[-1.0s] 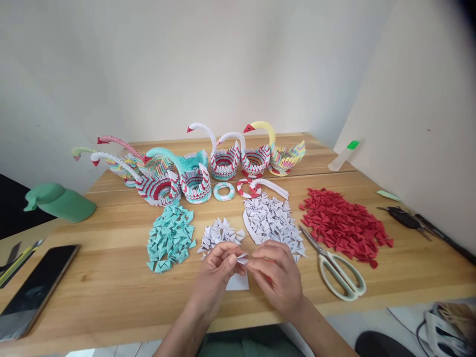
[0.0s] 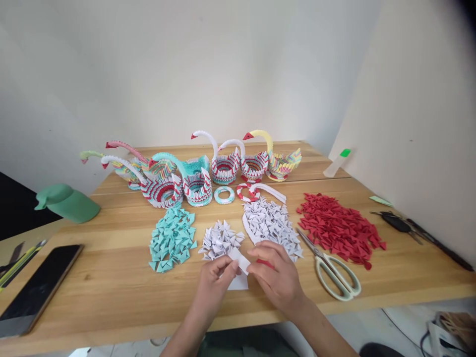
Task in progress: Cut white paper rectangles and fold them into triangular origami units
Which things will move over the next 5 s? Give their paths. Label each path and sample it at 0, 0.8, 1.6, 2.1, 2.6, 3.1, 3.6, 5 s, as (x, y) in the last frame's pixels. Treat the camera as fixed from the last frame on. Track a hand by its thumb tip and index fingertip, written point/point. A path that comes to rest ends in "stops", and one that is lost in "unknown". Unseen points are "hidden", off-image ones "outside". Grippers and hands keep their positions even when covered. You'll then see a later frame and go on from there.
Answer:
left hand: (240, 262)/(242, 275) (238, 262)/(242, 276) (241, 264)/(249, 273) (239, 265)/(248, 275) (243, 265)/(246, 274) (245, 270)/(243, 275) (241, 264)/(242, 276) (244, 262)/(245, 272)
right hand: (254, 262)/(247, 270) (254, 261)/(246, 267) (252, 261)/(251, 267) (250, 259)/(253, 267) (250, 256)/(249, 248) (248, 263)/(248, 268) (248, 262)/(246, 266) (248, 262)/(250, 275)

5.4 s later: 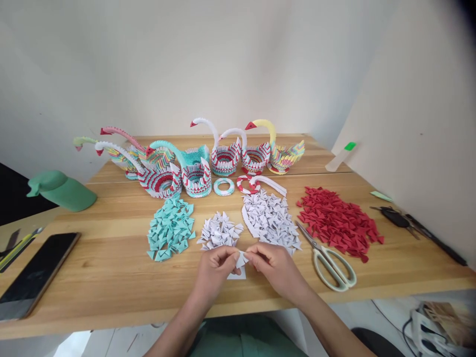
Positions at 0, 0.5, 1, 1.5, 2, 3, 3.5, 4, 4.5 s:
small white folded paper: (242, 258) (241, 254) (241, 246) (251, 260) (244, 252) (246, 259) (247, 258) (247, 257) (246, 262)
left hand: (240, 253)/(242, 262) (240, 249)/(238, 258) (238, 250)/(237, 257) (246, 263)/(244, 274) (238, 250)/(239, 260) (250, 256)/(244, 268) (251, 255)/(247, 268) (252, 255)/(246, 268) (249, 258)/(245, 270)
right hand: (246, 253)/(251, 267) (249, 249)/(252, 259) (248, 251)/(251, 258) (248, 243)/(262, 263) (251, 252)/(250, 260) (253, 252)/(253, 265) (257, 254)/(251, 261) (251, 254)/(253, 263) (261, 263)/(250, 265)

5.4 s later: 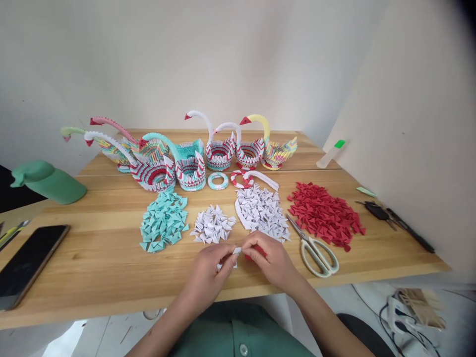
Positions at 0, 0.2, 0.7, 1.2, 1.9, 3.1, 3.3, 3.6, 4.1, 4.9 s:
small white folded paper: (237, 251) (237, 250) (240, 247) (235, 249) (239, 249) (241, 250) (243, 247) (240, 248) (238, 250) (236, 241)
left hand: (237, 254)/(237, 264) (237, 252)/(235, 264) (235, 249)/(231, 262) (231, 255)/(229, 266) (238, 253)/(234, 265) (241, 251)/(238, 265) (238, 249)/(235, 255) (234, 249)/(239, 256) (233, 251)/(233, 259) (232, 244)/(225, 255)
right hand: (245, 247)/(245, 254) (244, 248)/(242, 249) (244, 245)/(236, 238) (237, 244)/(243, 255) (240, 247)/(242, 258) (242, 242)/(249, 256) (244, 237)/(252, 253) (240, 238)/(251, 255) (239, 243)/(246, 259) (245, 235)/(243, 256)

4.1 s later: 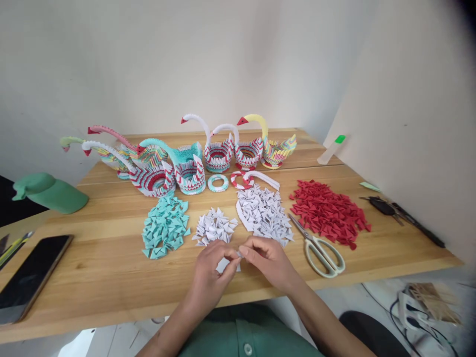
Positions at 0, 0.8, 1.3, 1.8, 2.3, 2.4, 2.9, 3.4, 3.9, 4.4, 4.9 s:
small white folded paper: (240, 254) (237, 245) (242, 247) (234, 240) (235, 242) (238, 243) (236, 242) (234, 241) (234, 244) (244, 254) (245, 256)
left hand: (235, 255)/(236, 264) (234, 248)/(227, 260) (235, 251)/(232, 260) (234, 245)/(230, 253) (237, 244)/(235, 254) (238, 245)/(235, 256) (235, 245)/(231, 254) (237, 243)/(234, 254) (235, 245)/(233, 255) (241, 258)/(246, 256) (241, 256)/(243, 263)
right hand: (241, 247)/(249, 263) (246, 239)/(245, 260) (240, 250)/(243, 257) (241, 240)/(238, 249) (242, 244)/(235, 243) (243, 243)/(237, 242) (241, 244)/(236, 240) (241, 250)/(230, 248) (248, 251)/(238, 249) (246, 250)/(246, 254) (251, 252)/(248, 258)

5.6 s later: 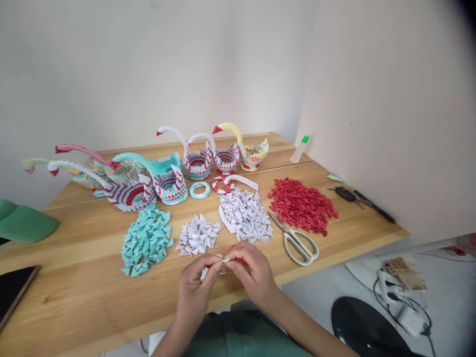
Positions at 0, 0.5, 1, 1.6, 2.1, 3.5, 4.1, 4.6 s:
small white folded paper: (225, 260) (218, 262) (215, 258) (214, 257) (211, 258) (215, 256) (219, 258) (218, 260)
left hand: (221, 263)/(224, 270) (214, 262)/(214, 274) (215, 258)/(217, 258) (212, 258)/(217, 257) (209, 258)/(211, 256) (213, 254)/(216, 261) (217, 257)/(220, 264) (217, 252)/(215, 266)
right hand: (228, 260)/(227, 264) (220, 262)/(221, 269) (216, 252)/(220, 263) (213, 255)/(207, 254) (214, 256)/(210, 259) (220, 256)/(217, 259) (222, 253)/(221, 261) (220, 255)/(213, 254)

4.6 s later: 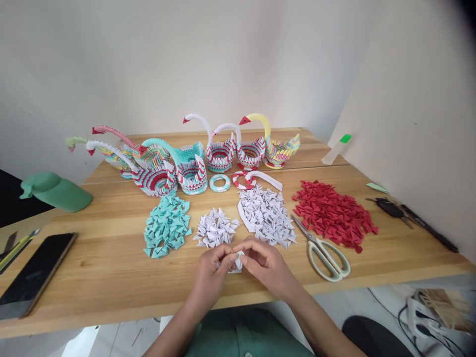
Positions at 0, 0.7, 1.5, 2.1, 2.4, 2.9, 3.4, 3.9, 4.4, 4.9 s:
small white folded paper: (239, 260) (239, 237) (233, 235) (235, 235) (234, 236) (234, 236) (236, 234) (238, 231) stops
left hand: (238, 251)/(234, 265) (238, 227)/(236, 242) (232, 225)/(229, 244) (234, 225)/(230, 243) (234, 226)/(230, 244) (234, 227)/(230, 244) (235, 226)/(233, 236) (236, 233)/(235, 237) stops
right hand: (241, 255)/(233, 253) (242, 233)/(236, 232) stops

